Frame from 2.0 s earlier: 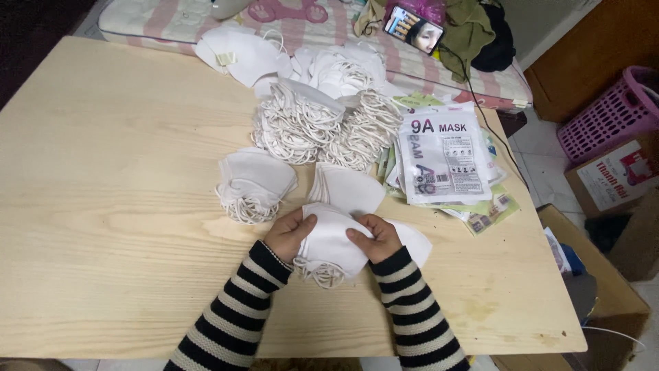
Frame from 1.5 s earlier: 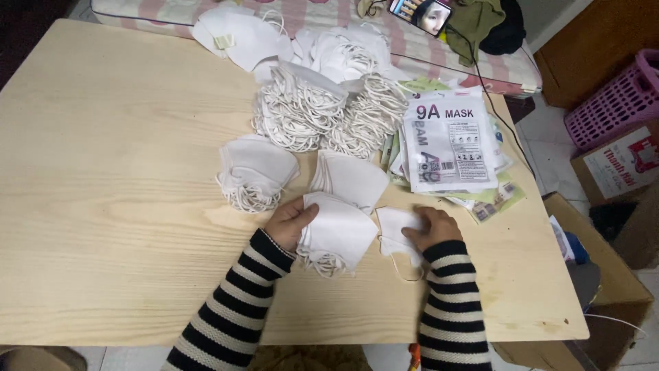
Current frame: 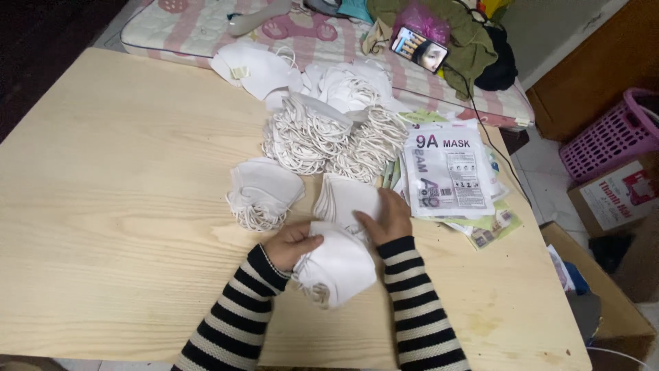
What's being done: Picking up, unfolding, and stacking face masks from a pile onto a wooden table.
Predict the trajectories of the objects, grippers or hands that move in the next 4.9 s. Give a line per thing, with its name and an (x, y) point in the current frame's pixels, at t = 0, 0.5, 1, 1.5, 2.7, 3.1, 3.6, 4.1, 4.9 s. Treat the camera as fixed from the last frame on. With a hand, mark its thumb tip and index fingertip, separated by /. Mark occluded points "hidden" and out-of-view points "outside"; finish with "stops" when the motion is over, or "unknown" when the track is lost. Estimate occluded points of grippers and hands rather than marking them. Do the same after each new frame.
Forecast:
stack of white face masks: (336, 265) (336, 282) (329, 248) (327, 247) (325, 247) (330, 245) (330, 241) (332, 251) (333, 242)
small stack of white face masks: (350, 202) (341, 210) (380, 234) (374, 235) (371, 236) (390, 251) (404, 250) stops
left hand: (324, 235)/(331, 232) (331, 252)/(337, 251) (311, 220)/(316, 218) (309, 223)/(320, 212) (311, 218)/(313, 216) (315, 217)/(318, 214) (316, 224)/(321, 214) (325, 224)/(333, 230) (304, 222)/(309, 216)
right hand: (357, 215)/(380, 191) (354, 218)/(374, 189) (385, 235)/(396, 212) (389, 223)/(388, 211) (361, 239)/(373, 206) (382, 243)/(405, 217) (411, 230)/(415, 227) (365, 236)/(369, 225) (400, 240)/(410, 227)

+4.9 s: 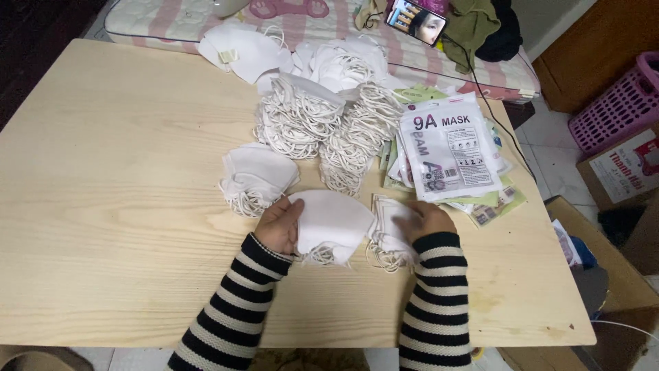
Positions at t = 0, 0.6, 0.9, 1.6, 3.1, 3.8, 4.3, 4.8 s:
stack of white face masks: (329, 225) (328, 232) (330, 232) (334, 242) (327, 225) (329, 230) (328, 233) (330, 240)
left hand: (299, 206)/(305, 200) (305, 207)/(312, 207) (307, 205)/(313, 205) (319, 211)/(329, 218) (304, 199)/(308, 195) (308, 203)/(313, 200) (313, 204)/(319, 202) (321, 212)/(327, 211)
right hand: (398, 220)/(408, 207) (400, 225)/(410, 212) (407, 211)/(416, 207) (350, 219)/(356, 210) (396, 226)/(409, 207) (398, 226)/(406, 218) (348, 230)/(355, 221) (331, 232)/(337, 219)

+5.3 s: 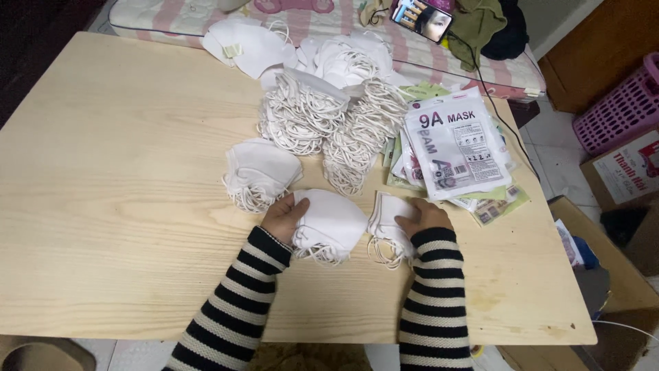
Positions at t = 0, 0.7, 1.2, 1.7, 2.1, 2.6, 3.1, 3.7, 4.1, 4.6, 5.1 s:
stack of white face masks: (327, 225) (328, 226) (329, 236) (330, 226) (330, 227) (324, 229) (332, 238) (329, 226) (331, 228) (331, 230) (331, 235)
left hand: (308, 198)/(312, 195) (306, 197)/(311, 194) (321, 205)/(327, 203) (312, 199)/(316, 196) (310, 200)/(314, 196) (314, 201)/(319, 199) (326, 212)/(329, 209) (310, 199)/(312, 196) (312, 205)/(310, 191) (316, 210)/(321, 201) (318, 204)/(324, 206)
right hand: (398, 216)/(412, 200) (414, 195)/(419, 192) (343, 213)/(348, 206) (394, 210)/(401, 196) (400, 212)/(411, 199) (376, 207)/(382, 197) (344, 216)/(348, 208) (399, 219)/(412, 201) (403, 210)/(409, 203) (428, 204)/(432, 195) (401, 215)/(400, 211)

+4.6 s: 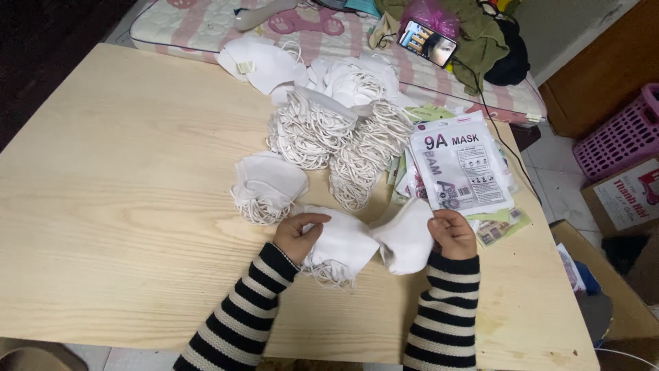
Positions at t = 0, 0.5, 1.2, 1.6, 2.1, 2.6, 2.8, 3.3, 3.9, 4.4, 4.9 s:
stack of white face masks: (336, 245) (336, 250) (333, 254) (333, 251) (340, 257) (332, 249) (329, 246) (327, 250) (355, 190) stops
small stack of white face masks: (404, 238) (404, 238) (404, 238) (404, 238) (404, 238) (404, 238) (404, 238) (404, 238) (404, 238) (400, 235) (413, 226)
bunch of white face masks: hidden hidden hidden hidden hidden (251, 221) (269, 233) (272, 235) (327, 240) (331, 241) (336, 238)
left hand: (322, 224)/(328, 216) (325, 219)/(330, 220) (327, 222)/(332, 224) (320, 214)/(328, 218) (331, 227)/(337, 223) (263, 186)/(271, 198) (276, 200)/(276, 202) (280, 200)/(281, 201) (300, 207)/(306, 205) (302, 207)/(310, 208) (310, 209)/(314, 207)
right hand: (432, 223)/(436, 215) (406, 233)/(405, 229) (343, 231)/(349, 219) (361, 224)/(361, 220) (356, 230)/(358, 223) (362, 220)/(365, 213) (324, 244)/(342, 208) (322, 250)/(334, 213) (385, 210)/(397, 196) (398, 237)/(416, 223) (445, 225)/(449, 221)

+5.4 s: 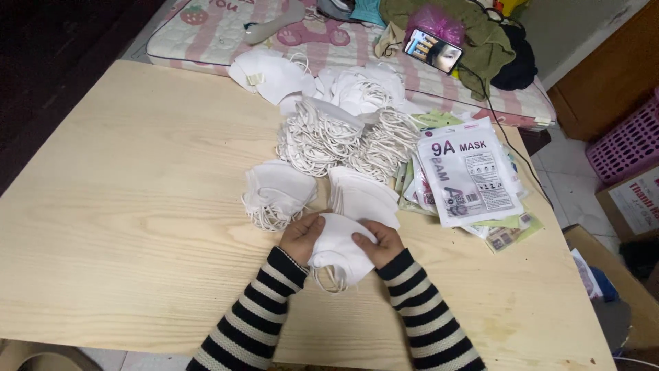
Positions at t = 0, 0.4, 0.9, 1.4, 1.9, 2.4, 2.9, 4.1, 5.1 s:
left hand: (325, 216)/(331, 218) (314, 217)/(317, 215) (324, 223)/(330, 220) (322, 222)/(328, 221) (316, 214)/(324, 215) (323, 219)/(329, 218) (333, 225)/(340, 225) (323, 220)/(330, 219) (328, 222)/(333, 222)
right hand: (352, 232)/(352, 225) (374, 219)/(382, 212) (377, 221)/(386, 212) (405, 212)/(413, 210) (364, 229)/(370, 225) (367, 225)/(369, 228) (378, 222)/(389, 209) (379, 218)/(380, 214) (424, 217)/(437, 215)

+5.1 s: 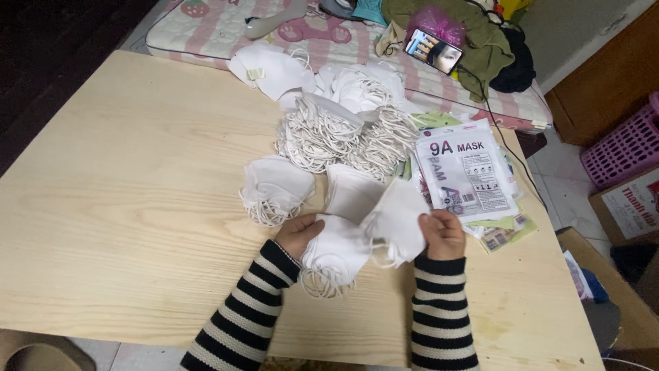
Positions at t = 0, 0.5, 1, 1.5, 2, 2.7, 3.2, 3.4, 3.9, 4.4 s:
bunch of white face masks: (335, 253) (339, 251) (335, 250) (339, 249) (338, 249) (341, 259) (339, 292) (339, 293) (337, 248) (338, 249)
left hand: (326, 219)/(331, 219) (320, 213)/(330, 215) (319, 214)/(325, 218) (318, 211)/(326, 215) (322, 216)/(329, 216) (335, 232)/(343, 223) (338, 267)/(352, 257) (338, 266)/(352, 256) (328, 219)/(314, 209) (322, 215)/(329, 212)
right hand: (422, 216)/(435, 214) (371, 229)/(379, 226) (374, 223)/(385, 218) (366, 227)/(375, 226) (370, 220)/(377, 222) (378, 212)/(381, 208) (371, 212)/(378, 211) (360, 222)/(369, 214) (437, 215)/(449, 212) (368, 229)/(375, 222)

